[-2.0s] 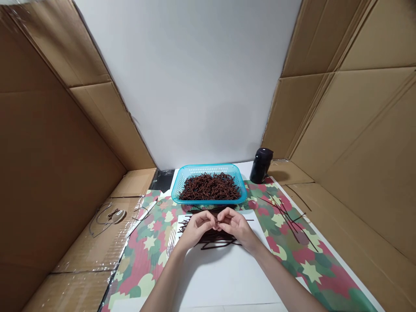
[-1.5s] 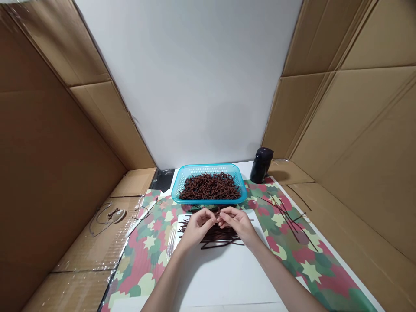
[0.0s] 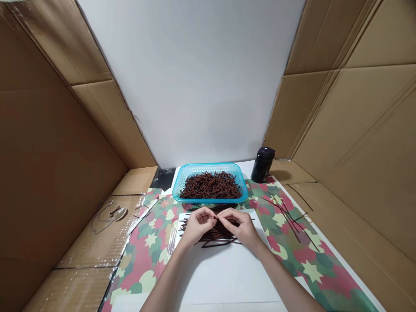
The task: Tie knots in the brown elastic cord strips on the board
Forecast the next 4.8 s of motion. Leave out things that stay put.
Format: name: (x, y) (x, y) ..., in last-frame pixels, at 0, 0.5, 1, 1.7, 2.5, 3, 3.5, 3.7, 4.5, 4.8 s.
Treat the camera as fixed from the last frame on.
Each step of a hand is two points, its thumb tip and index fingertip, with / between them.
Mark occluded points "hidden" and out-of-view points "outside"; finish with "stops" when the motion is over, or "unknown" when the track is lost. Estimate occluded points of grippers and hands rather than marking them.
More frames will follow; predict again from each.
brown elastic cord strip: (216, 217) (216, 217) (219, 224) (220, 230) (220, 226) (219, 224) (217, 224) (217, 222) (218, 224) (219, 240)
left hand: (219, 220)/(215, 219) (217, 220)/(214, 219) (217, 218)/(219, 223) (213, 213)/(213, 217) (219, 222)/(213, 233) (218, 221)/(211, 236) (216, 219)/(210, 232) (217, 216)/(211, 231) (218, 219)/(211, 233) (199, 203)/(199, 222)
right hand: (221, 218)/(219, 221) (224, 216)/(222, 219) (220, 217)/(219, 220) (227, 238)/(222, 238) (225, 226)/(226, 229) (223, 219)/(223, 231) (224, 218)/(222, 224) (220, 225)/(220, 221) (220, 226)/(221, 225) (219, 236)/(221, 234)

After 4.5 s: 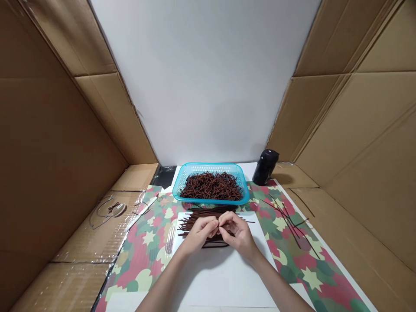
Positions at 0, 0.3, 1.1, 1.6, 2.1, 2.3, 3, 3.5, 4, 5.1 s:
brown elastic cord strip: (218, 225) (219, 241) (217, 224) (219, 226) (220, 226) (220, 222) (200, 179) (198, 176) (210, 173) (214, 186)
left hand: (218, 220)/(211, 234) (200, 203)/(199, 222) (217, 227)/(216, 228) (216, 225)/(217, 228) (211, 226)/(213, 228) (209, 225)/(214, 226) (195, 174)/(200, 183) (189, 173)/(193, 175) (194, 173)/(197, 176) (212, 184)/(212, 180)
right hand: (220, 227)/(221, 226) (219, 237)/(220, 236) (223, 222)/(220, 222) (222, 223)/(220, 226) (233, 222)/(231, 228) (233, 215)/(233, 224) (212, 193)/(215, 194) (214, 193)/(213, 194) (231, 178)/(231, 184) (221, 192)/(223, 189)

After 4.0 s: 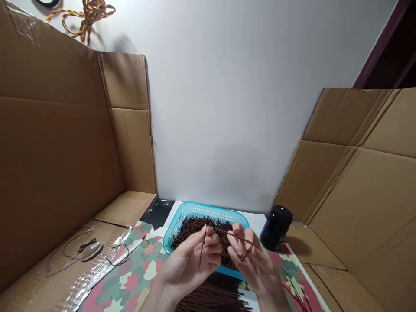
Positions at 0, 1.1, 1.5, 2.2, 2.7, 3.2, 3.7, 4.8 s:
brown elastic cord strip: (223, 231) (230, 258) (231, 259) (230, 254) (222, 242) (223, 258) (214, 271) (221, 275)
left hand: (205, 229)/(207, 232) (227, 254)/(227, 246) (229, 254)/(223, 252) (229, 253)/(230, 256) (215, 244)/(217, 248) (221, 254)/(221, 260) (214, 268)/(204, 284) (219, 286)/(216, 279)
right hand: (250, 248)/(247, 253) (239, 271)/(242, 267) (236, 270)/(243, 267) (233, 255)/(236, 257) (229, 249)/(230, 240) (230, 260)/(230, 260) (226, 276)/(236, 274) (230, 269)/(237, 268)

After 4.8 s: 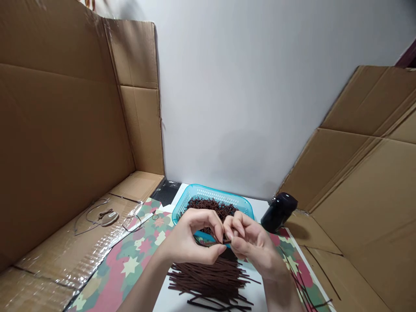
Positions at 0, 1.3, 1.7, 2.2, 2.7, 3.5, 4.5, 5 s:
brown elastic cord strip: (226, 242) (225, 238) (224, 236) (219, 237) (221, 220) (219, 226) hidden hidden
left hand: (224, 250)/(221, 244) (214, 247)/(220, 244) (224, 236)/(222, 233) (216, 233)/(217, 232) (217, 216)/(219, 213) (223, 232)/(217, 232) (210, 207)/(206, 216) (207, 224)/(206, 231)
right hand: (235, 237)/(241, 238) (228, 238)/(232, 247) (228, 228)/(230, 240) (226, 230)/(229, 240) (231, 217)/(232, 227) (231, 221)/(223, 213) (219, 259)/(211, 266) (221, 266)/(212, 272)

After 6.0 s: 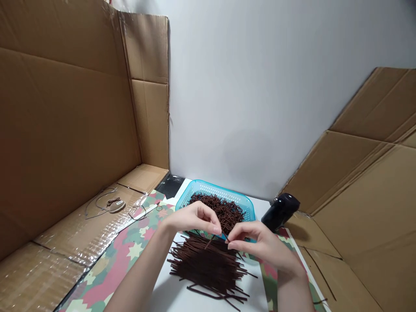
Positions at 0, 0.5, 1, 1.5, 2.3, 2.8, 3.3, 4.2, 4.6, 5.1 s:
brown elastic cord strip: (220, 237) (235, 211) (236, 207) (237, 212) (240, 224) (240, 224) (233, 209) (229, 225) (230, 240) (229, 232)
left hand: (221, 233)/(220, 233) (226, 208)/(221, 217) (224, 203)/(222, 210) (229, 205)/(228, 207) (241, 222)/(237, 220) (239, 227)/(240, 226) (225, 211)/(228, 213) (228, 222)/(228, 227) (227, 242)/(221, 248) (229, 226)/(216, 232)
right hand: (230, 244)/(230, 246) (254, 220)/(251, 225) (261, 214)/(255, 219) (249, 212)/(247, 218) (241, 229)/(245, 228) (239, 227)/(245, 227) (243, 212)/(237, 205) (235, 228)/(232, 228) (233, 243)/(242, 244) (241, 233)/(250, 233)

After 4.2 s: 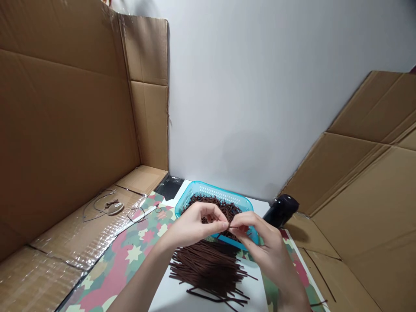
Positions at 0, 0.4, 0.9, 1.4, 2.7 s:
brown elastic cord strip: (229, 227) (230, 243) (229, 235) (236, 233) (231, 224)
left hand: (228, 225)/(228, 230) (228, 245)/(221, 251) (229, 229)/(216, 235) (235, 237)/(232, 232) (227, 218)/(220, 229)
right hand: (235, 230)/(232, 231) (234, 246)/(243, 247) (242, 236)/(250, 236) (238, 227)/(250, 230) (239, 217)/(241, 218)

